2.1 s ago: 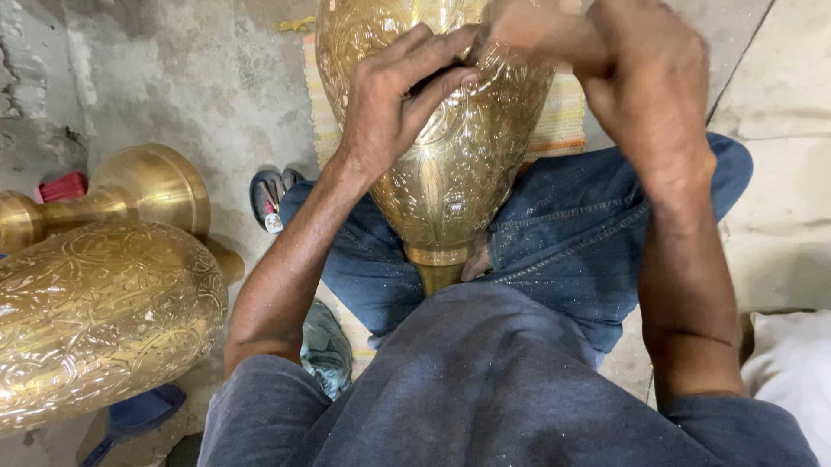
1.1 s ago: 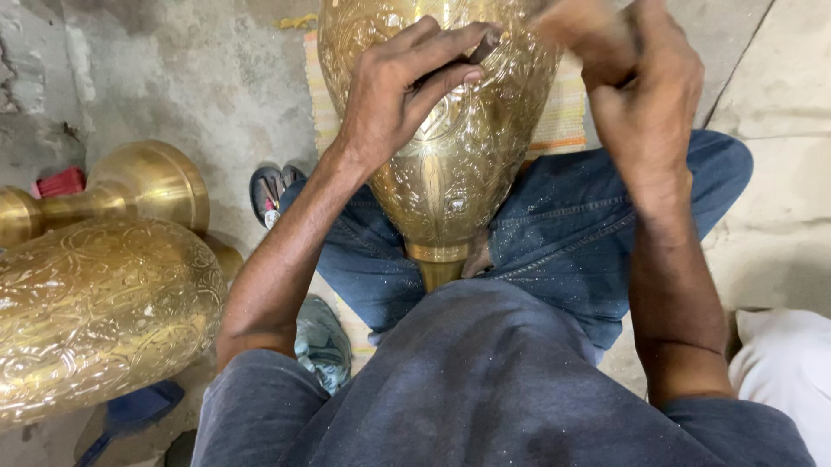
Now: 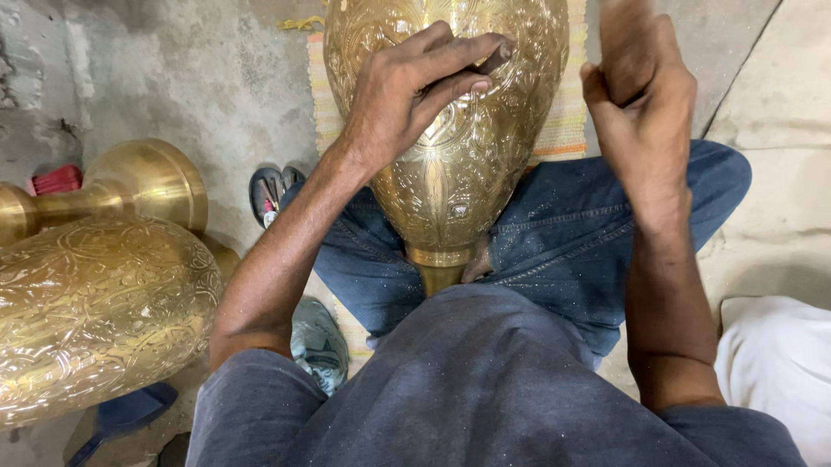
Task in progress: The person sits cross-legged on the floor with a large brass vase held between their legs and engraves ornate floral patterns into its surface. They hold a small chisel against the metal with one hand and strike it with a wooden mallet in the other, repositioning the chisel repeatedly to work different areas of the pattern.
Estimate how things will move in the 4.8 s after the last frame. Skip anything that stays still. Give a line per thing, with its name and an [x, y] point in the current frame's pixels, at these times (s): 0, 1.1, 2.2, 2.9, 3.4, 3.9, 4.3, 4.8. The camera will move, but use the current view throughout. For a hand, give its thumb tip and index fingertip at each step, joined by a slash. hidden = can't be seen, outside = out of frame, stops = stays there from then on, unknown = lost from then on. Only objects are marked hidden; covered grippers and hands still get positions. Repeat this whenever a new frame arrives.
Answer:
wooden mallet: [628, 54] [580, 5] [637, 2] [583, 12] [591, 15] outside [590, 18] [584, 23]
small metal chisel: [493, 60] [459, 52] [462, 44] [460, 51] [463, 50] [465, 45] [464, 53] [466, 56]
left hand: [483, 89]/[493, 37] [464, 76]/[451, 33] [467, 74]/[454, 29] [467, 74]/[454, 33] [467, 77]/[452, 32] [468, 75]/[455, 31] stops
right hand: [609, 89]/[620, 72] [604, 19]/[624, 10] [619, 12]/[646, 19] [616, 21]/[641, 21] [593, 23]/[626, 8] [622, 6]/[635, 11] [601, 28]/[622, 12] [607, 39]/[612, 11]

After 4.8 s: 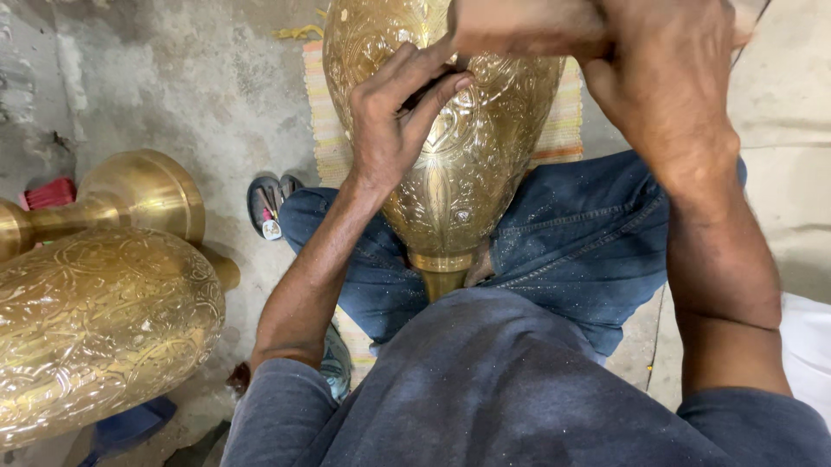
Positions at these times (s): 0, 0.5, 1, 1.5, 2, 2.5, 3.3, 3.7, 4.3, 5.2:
wooden mallet: [578, 29] [574, 29] [567, 44] [556, 82] [580, 14] [570, 17] [574, 24] [576, 6] [568, 9] [563, 32]
small metal chisel: [462, 62] [465, 60] [373, 32] [447, 63] [452, 60] [454, 63] [453, 62] [454, 55] [457, 56] [453, 64]
left hand: [463, 86]/[454, 42] [461, 90]/[457, 49] [382, 40]/[378, 20] [450, 87]/[448, 58] [454, 87]/[446, 49] [460, 85]/[450, 49] [459, 87]/[449, 47] [457, 81]/[451, 38] [458, 86]/[450, 47] [461, 83]/[450, 47]
right hand: [601, 44]/[605, 17] [591, 62]/[595, 18] [580, 67]/[595, 56] [565, 91]/[574, 79] [585, 40]/[598, 7] [582, 32]/[596, 3] [584, 31]/[591, 4] [592, 35]/[585, 17] [583, 29]/outside [586, 29]/[595, 29]

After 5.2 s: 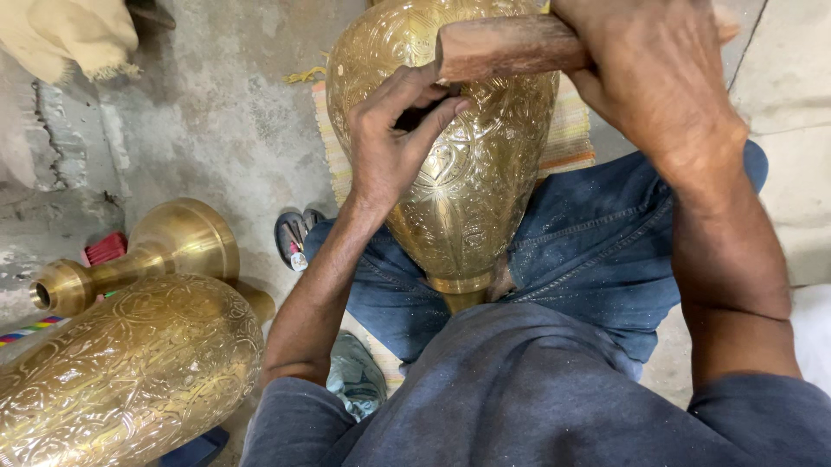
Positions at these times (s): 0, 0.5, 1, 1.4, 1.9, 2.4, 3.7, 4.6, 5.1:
wooden mallet: [558, 44] [560, 37] [559, 28] [555, 24] [550, 30] [556, 26] [553, 29] [583, 10] [597, 8]
small metal chisel: [453, 88] [454, 80] [446, 76] [448, 76] [448, 75] [450, 71] [454, 72] [455, 61] [455, 62]
left hand: [463, 105]/[449, 73] [461, 106]/[446, 72] [452, 98]/[446, 65] [453, 101]/[444, 65] [455, 93]/[445, 74] [457, 94]/[445, 68] [460, 92]/[446, 60] [460, 89]/[448, 43] [459, 88]/[448, 45]
right hand: [582, 38]/[591, 37] [575, 44]/[575, 15] [572, 35]/[574, 14] [565, 41]/[588, 31] [563, 36]/[579, 19] [563, 31]/[581, 14] [573, 27]/[568, 10] [561, 25]/[595, 36] [565, 22]/[596, 27]

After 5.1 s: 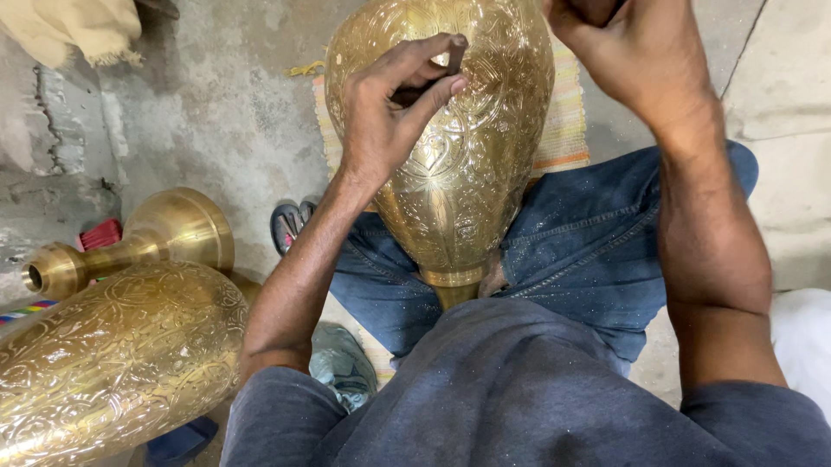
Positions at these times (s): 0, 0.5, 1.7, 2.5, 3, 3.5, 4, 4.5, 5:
wooden mallet: [595, 9] [579, 12] [565, 31] outside [601, 29] [571, 8] [560, 20] [567, 18] [593, 22]
right hand: [563, 22]/[593, 28] [568, 30]/[578, 31] [591, 50]/[586, 24] outside outside [592, 2]/[606, 21] [580, 31]/[577, 17] [560, 34]/[583, 22] [561, 42]/[584, 53]

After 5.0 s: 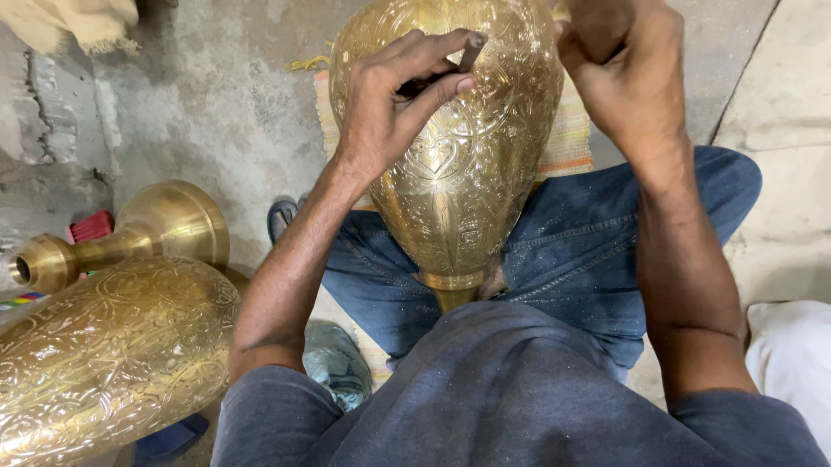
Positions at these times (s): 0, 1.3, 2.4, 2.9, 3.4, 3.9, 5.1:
wooden mallet: [601, 26] [607, 20] [581, 16] [576, 16] [580, 18] [582, 21] [573, 28]
right hand: [568, 45]/[592, 57] [604, 33]/[615, 15] [575, 34]/[598, 19] [588, 38]/[590, 23] [577, 34]/[597, 25] [573, 38]/[589, 23] [610, 35]/[623, 34]

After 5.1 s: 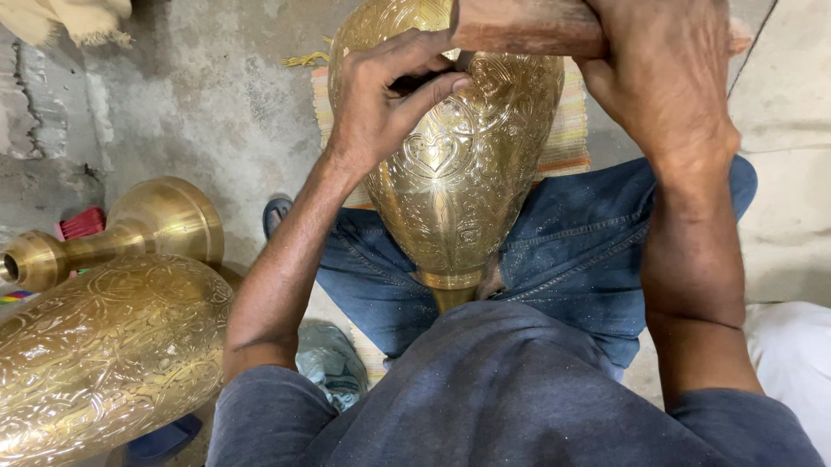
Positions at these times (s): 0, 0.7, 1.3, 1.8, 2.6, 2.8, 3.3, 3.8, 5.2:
wooden mallet: [571, 29] [587, 19] [567, 27] [578, 19] [608, 19] [597, 22] [666, 8] [572, 25] [625, 28]
small metal chisel: [464, 61] [467, 50] [465, 52] [466, 52] [462, 52] [464, 54] [463, 50] [461, 60] [461, 78]
left hand: [462, 85]/[458, 34] [463, 80]/[461, 31] [462, 82]/[462, 35] [463, 83]/[459, 34] [461, 82]/[458, 36] [459, 84]/[456, 32] [463, 82]/[457, 33] [463, 82]/[453, 25] [460, 104]/[454, 64]
right hand: [608, 36]/[621, 36] [586, 38]/[593, 18] [585, 40]/[593, 2] [585, 36]/[594, 17] [604, 33]/[602, 18] [577, 40]/[596, 35] [613, 16]/[632, 10] [587, 32]/[600, 24] [608, 45]/[630, 51]

